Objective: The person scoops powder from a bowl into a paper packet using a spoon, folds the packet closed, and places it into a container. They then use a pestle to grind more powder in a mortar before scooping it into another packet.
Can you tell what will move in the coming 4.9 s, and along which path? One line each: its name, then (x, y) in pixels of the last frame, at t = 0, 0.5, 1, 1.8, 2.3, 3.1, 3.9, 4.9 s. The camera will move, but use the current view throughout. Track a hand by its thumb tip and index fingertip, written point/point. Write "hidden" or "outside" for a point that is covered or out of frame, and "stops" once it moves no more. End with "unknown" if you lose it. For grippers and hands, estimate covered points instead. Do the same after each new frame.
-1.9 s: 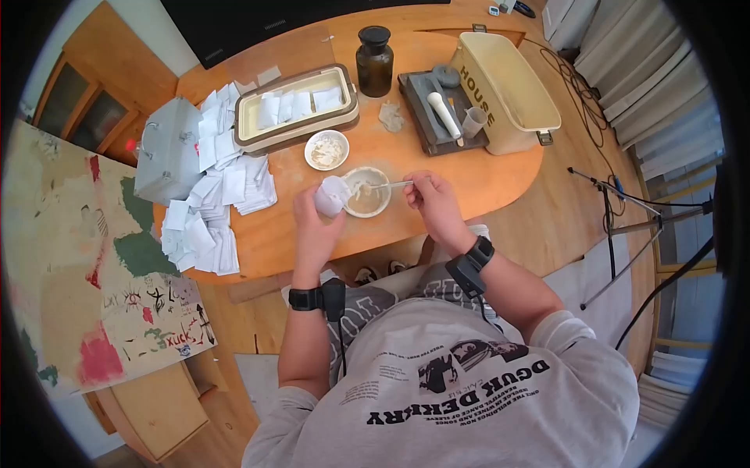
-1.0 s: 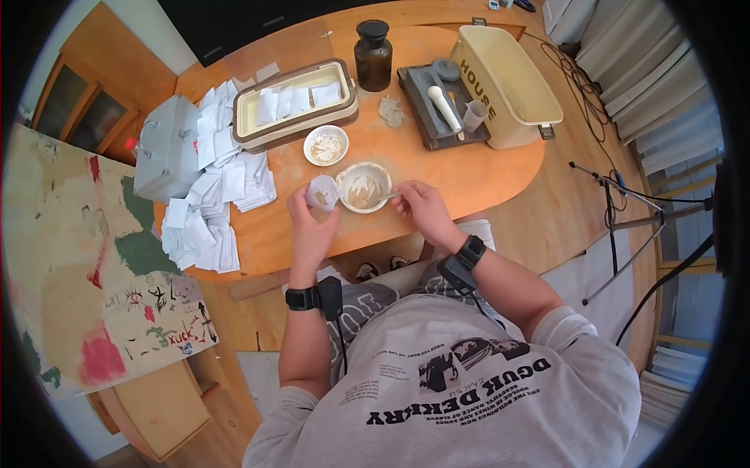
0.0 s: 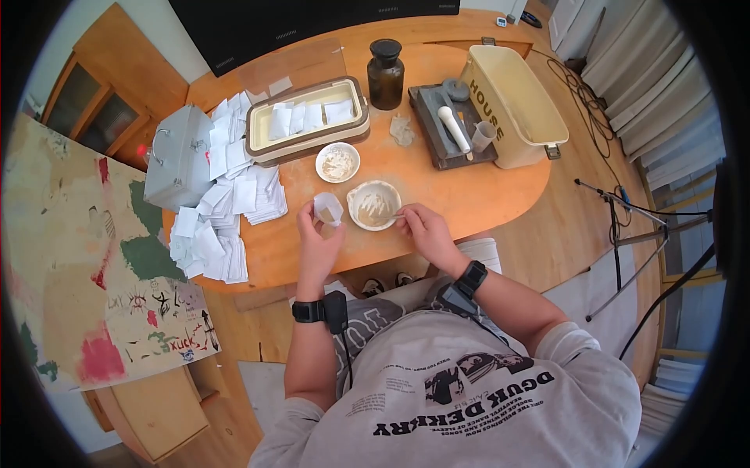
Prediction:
small metal spoon: (390, 218) (380, 198) (395, 214) (378, 198) (389, 206) (392, 204) (389, 190) (398, 204)
white paper packet: (328, 209) (352, 210) (335, 210) (349, 211) (330, 210) (334, 210) (348, 209) (341, 210)
left hand: (341, 224)/(317, 201) (361, 227)/(341, 198) (348, 225)/(324, 201) (357, 227)/(336, 199) (343, 224)/(321, 202) (344, 226)/(322, 202) (355, 225)/(336, 198) (351, 226)/(330, 201)
right hand: (405, 214)/(397, 216) (405, 198)/(398, 199) (410, 208)/(406, 210) (402, 208)/(395, 201) (406, 211)/(397, 206) (409, 209)/(405, 204) (415, 183)/(403, 187) (418, 196)/(408, 200)

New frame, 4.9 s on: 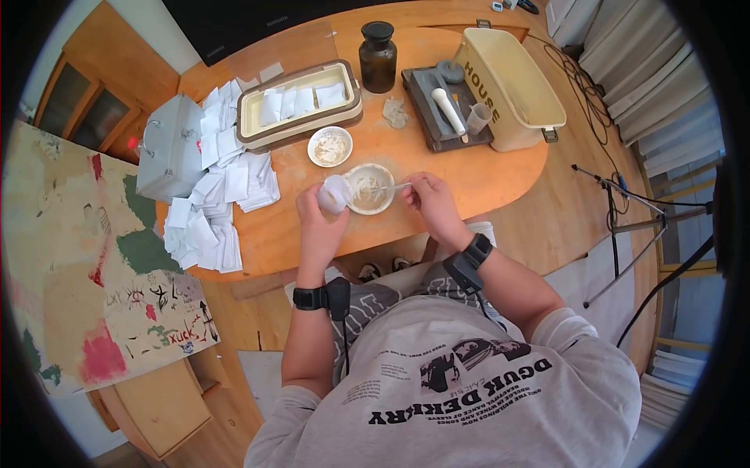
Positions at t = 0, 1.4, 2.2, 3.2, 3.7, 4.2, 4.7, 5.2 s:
small metal spoon: (391, 187) (370, 182) (391, 197) (388, 193) (390, 197) (382, 175) (385, 198) (383, 178)
white paper packet: (334, 194) (342, 195) (314, 190) (335, 194) stops
left hand: (345, 211)/(322, 185) (350, 211)/(328, 184) (328, 203)/(304, 182) (345, 210)/(322, 184) stops
right hand: (413, 178)/(402, 183) (394, 193)/(388, 185) (402, 193)/(398, 194) (401, 189)/(400, 187) (402, 188)/(399, 195) (411, 166)/(400, 170) (398, 196)/(394, 194) (411, 170)/(400, 173)

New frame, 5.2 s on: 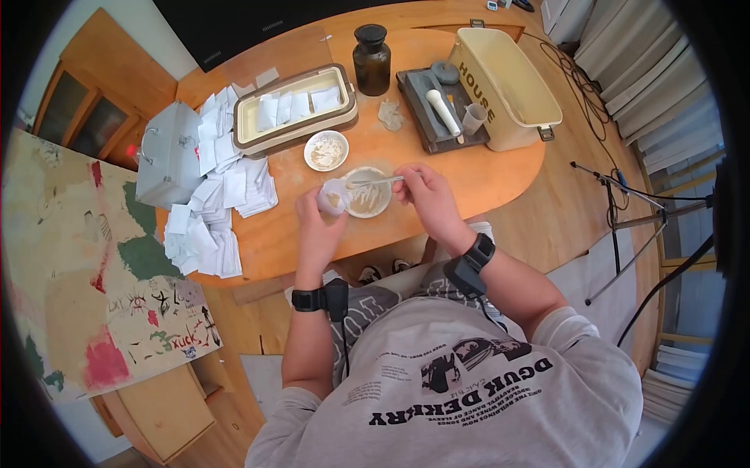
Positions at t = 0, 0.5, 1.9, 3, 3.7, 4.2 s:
small metal spoon: (379, 181) (377, 194) (385, 192) (355, 196) (381, 192) (386, 193)
white paper packet: (333, 197) (328, 198) (330, 199) (335, 200) (296, 167) (300, 166)
left hand: (344, 213)/(321, 188) (340, 214)/(317, 189) (341, 215)/(318, 191) (344, 215)/(322, 190) (314, 182)/(286, 164) (320, 176)/(287, 162)
right hand: (406, 172)/(395, 176) (394, 194)/(389, 189) (405, 186)/(394, 192) (372, 204)/(365, 194) (407, 196)/(400, 191) (408, 195)/(401, 192)

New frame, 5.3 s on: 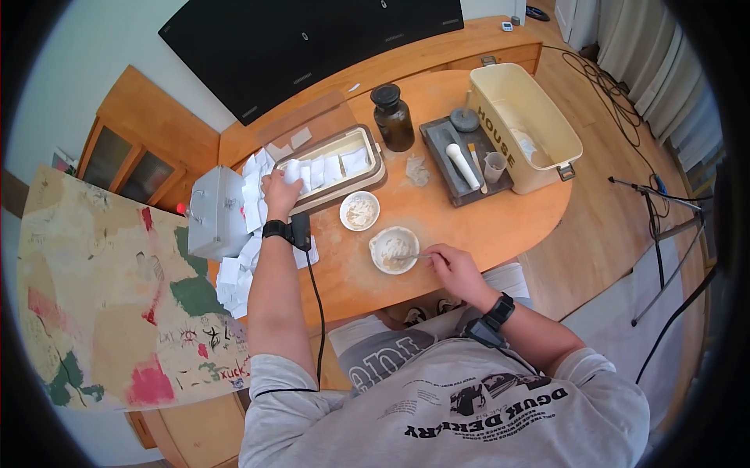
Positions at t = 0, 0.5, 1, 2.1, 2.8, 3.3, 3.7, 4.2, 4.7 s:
small metal spoon: (412, 256) (414, 253) (415, 252) (402, 251) (402, 251) (401, 249) (396, 247) (413, 241) (420, 246)
white paper packet: (291, 171) (298, 173) (294, 173) (276, 201) (287, 184) (291, 176) (287, 176) (320, 200) (377, 257)
left hand: (300, 181)/(281, 172) (306, 181)/(286, 174) (302, 178)/(285, 172) (378, 226)/(366, 207) (299, 196)/(278, 187) (304, 190)/(285, 181) (300, 185)/(279, 179) (329, 215)/(307, 190) (370, 273)/(369, 244)
right hand: (433, 256)/(427, 253) (435, 254)/(430, 251) (438, 253)/(432, 249) (384, 191)/(360, 192) (428, 234)/(435, 216) (405, 250)/(407, 245) (400, 247)/(397, 242) (428, 240)/(423, 237) (438, 242)/(432, 242)

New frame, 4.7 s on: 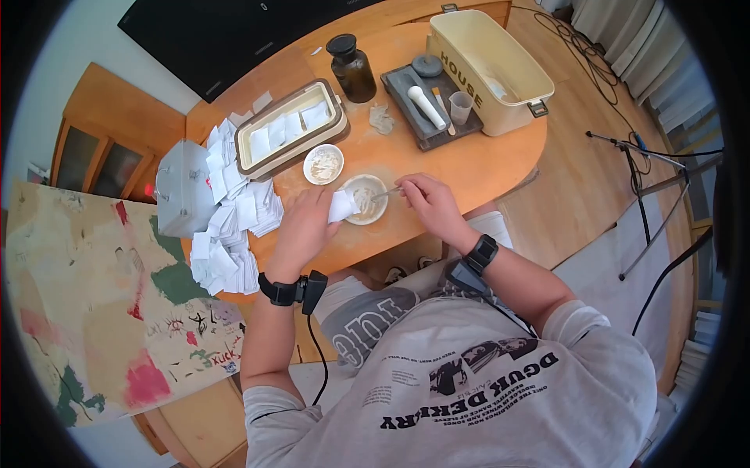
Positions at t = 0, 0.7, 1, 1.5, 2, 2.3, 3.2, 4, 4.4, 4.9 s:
white paper packet: (342, 206) (352, 200) (357, 196) (358, 198) (355, 197) (353, 196) (264, 205) hidden hidden hidden
left hand: (337, 225)/(333, 193) (342, 218)/(341, 195) (344, 210)/(346, 189) (344, 206)/(353, 185) (339, 201)/(348, 187) (340, 210)/(347, 187) (275, 219)/(254, 201) (269, 147)/(255, 143) (272, 146)/(256, 142) (280, 145)/(258, 140)

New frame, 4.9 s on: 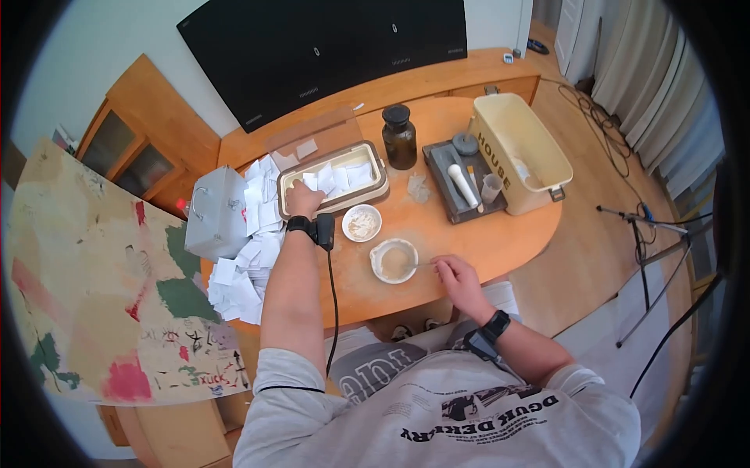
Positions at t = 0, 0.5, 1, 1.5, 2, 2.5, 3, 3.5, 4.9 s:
small metal spoon: (423, 264) (422, 263) (421, 255) (419, 257) (422, 257) (424, 257) (424, 260) (410, 269) (408, 269)
white paper packet: (309, 181) (303, 176) (348, 245) (383, 263) (388, 263) (391, 263) (397, 259) (387, 263) hidden
left hand: (321, 195)/(301, 185) (310, 186)/(293, 177) (348, 257)/(340, 234) (371, 273)/(373, 256) (374, 275)/(376, 257) (377, 272)/(381, 256) (381, 261)/(388, 250) (373, 271)/(378, 253) (303, 217)/(286, 206)
right hand: (440, 265)/(435, 263) (439, 263)/(432, 262) (437, 253)/(430, 251) (439, 254)/(432, 253) (441, 255)/(433, 254) (441, 255)/(434, 253) (438, 262)/(434, 258) (413, 277)/(409, 272) (422, 273)/(417, 268)

